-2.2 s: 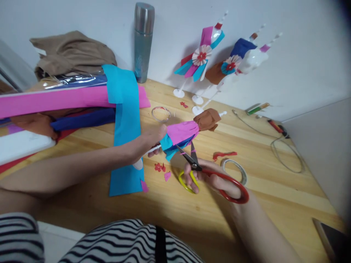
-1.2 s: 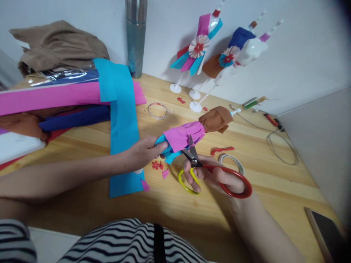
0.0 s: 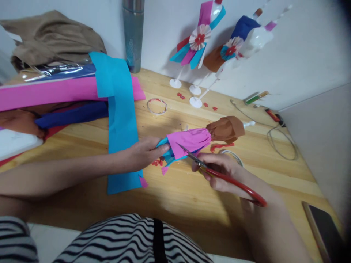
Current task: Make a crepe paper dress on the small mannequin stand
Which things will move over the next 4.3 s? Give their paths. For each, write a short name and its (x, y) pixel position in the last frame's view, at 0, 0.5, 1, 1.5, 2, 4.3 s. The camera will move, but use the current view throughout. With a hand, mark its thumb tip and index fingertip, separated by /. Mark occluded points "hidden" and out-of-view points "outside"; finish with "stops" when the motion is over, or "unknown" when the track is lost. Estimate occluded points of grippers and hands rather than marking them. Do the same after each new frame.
right hand: (207, 184)/(194, 175) (209, 184)/(200, 179) (218, 187)/(192, 176) (217, 184)/(189, 173) (222, 182)/(189, 173) (211, 188)/(191, 174)

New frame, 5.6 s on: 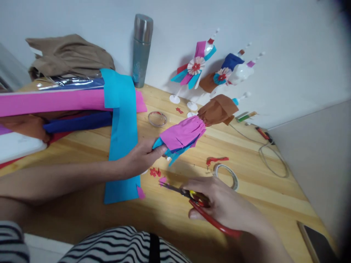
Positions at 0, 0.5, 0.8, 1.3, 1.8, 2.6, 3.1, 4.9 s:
small mannequin in brown, pink and turquoise crepe dress: (190, 129) (182, 119) (196, 135) (198, 140) (196, 148) (173, 113) (173, 115) (182, 119)
scissors with red and yellow handles: (196, 201) (176, 189) (176, 190) (176, 190) (176, 190) (176, 190) (176, 190) (211, 190)
left hand: (167, 147)/(164, 155) (173, 140)/(161, 150) unknown
right hand: (184, 212)/(183, 199) (185, 194)/(180, 191) (227, 139)/(205, 125) (236, 122)/(208, 115) (231, 126)/(195, 116) (204, 135)/(196, 137) (171, 141)/(174, 150) (229, 224)/(184, 181)

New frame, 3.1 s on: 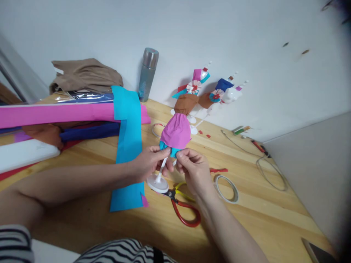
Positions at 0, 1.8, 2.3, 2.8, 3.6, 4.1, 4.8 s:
small mannequin in brown, pink and turquoise crepe dress: (178, 128) (185, 132) (190, 142) (193, 147) (202, 154) stops
scissors with red and yellow handles: (179, 199) (213, 196) (215, 193) (222, 193) (227, 199) stops
left hand: (175, 146)/(170, 164) (174, 154)/(163, 167) (174, 162)/(164, 173) (173, 167)/(161, 178) (183, 170)/(160, 183) (181, 171)/(160, 182) (180, 171)/(161, 180)
right hand: (176, 151)/(178, 159) (230, 227)/(188, 190) (232, 212)/(187, 188) (237, 214)/(194, 186) (238, 219)/(200, 189) (239, 217)/(208, 199) (231, 219)/(220, 205)

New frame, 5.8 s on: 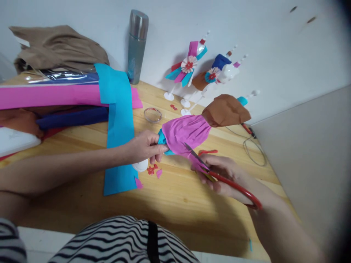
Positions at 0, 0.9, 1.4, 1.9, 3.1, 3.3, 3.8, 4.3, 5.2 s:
small mannequin in brown, pink and turquoise crepe dress: (193, 130) (194, 131) (194, 130) (193, 130) (193, 132) (192, 130) (182, 122) (182, 123) (188, 131)
scissors with red and yellow handles: (215, 176) (214, 174) (212, 176) (209, 176) (202, 175) (197, 178) (206, 180) (210, 170) (232, 111)
left hand: (171, 149)/(160, 159) (169, 148)/(158, 159) (165, 150)/(157, 158) (165, 149)/(158, 158) (161, 150)/(156, 158) (163, 151)/(159, 159) (173, 147)/(162, 155) (172, 144)/(154, 152) (169, 158)/(161, 162)
right hand: (211, 188)/(197, 177) (208, 185)/(201, 178) (202, 185)/(202, 181) (203, 187)/(197, 181) (196, 184)/(196, 179) (183, 187)/(190, 178) (201, 193)/(195, 181) (207, 179)/(194, 168) (217, 104)/(218, 102)

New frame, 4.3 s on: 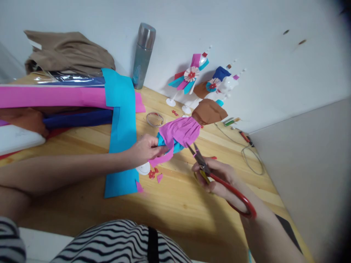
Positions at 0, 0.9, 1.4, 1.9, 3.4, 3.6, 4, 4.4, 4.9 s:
small mannequin in brown, pink and turquoise crepe dress: (185, 129) (190, 137) (183, 130) (185, 130) (192, 140) (192, 139) (191, 139) stops
scissors with red and yellow handles: (212, 176) (234, 120) (238, 135) (208, 166) (207, 168) (207, 168) (208, 169) (208, 171) (209, 179)
left hand: (174, 149)/(156, 156) (171, 163)/(163, 167) (176, 158)/(168, 165) (175, 158)/(162, 167) (175, 167)/(161, 174) (175, 166)/(162, 174) (172, 166)/(162, 175) (174, 167)/(162, 175) (173, 166)/(166, 173)
right hand: (209, 185)/(195, 173) (219, 113)/(220, 111) (232, 131)/(221, 130) (201, 167)/(193, 169) (200, 173)/(193, 174) (200, 175)/(195, 174) (199, 175)/(197, 176) (200, 178)/(197, 177) (198, 188)/(193, 181)

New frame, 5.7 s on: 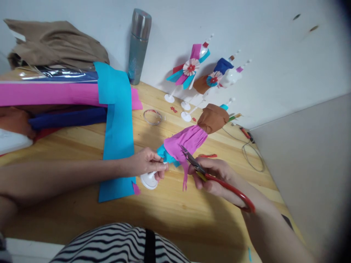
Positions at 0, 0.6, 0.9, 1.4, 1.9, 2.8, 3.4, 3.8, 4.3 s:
scissors with red and yellow handles: (210, 177) (208, 177) (208, 177) (214, 181) (213, 181) (215, 182) (218, 188) (218, 186) (212, 184)
right hand: (204, 187)/(190, 178) (200, 188)/(189, 179) (195, 186)/(190, 180) (208, 191)/(194, 182) (204, 189)/(192, 183) (205, 192)/(194, 185) (212, 204)/(201, 191) (213, 202)/(197, 188) (211, 195)/(188, 182)

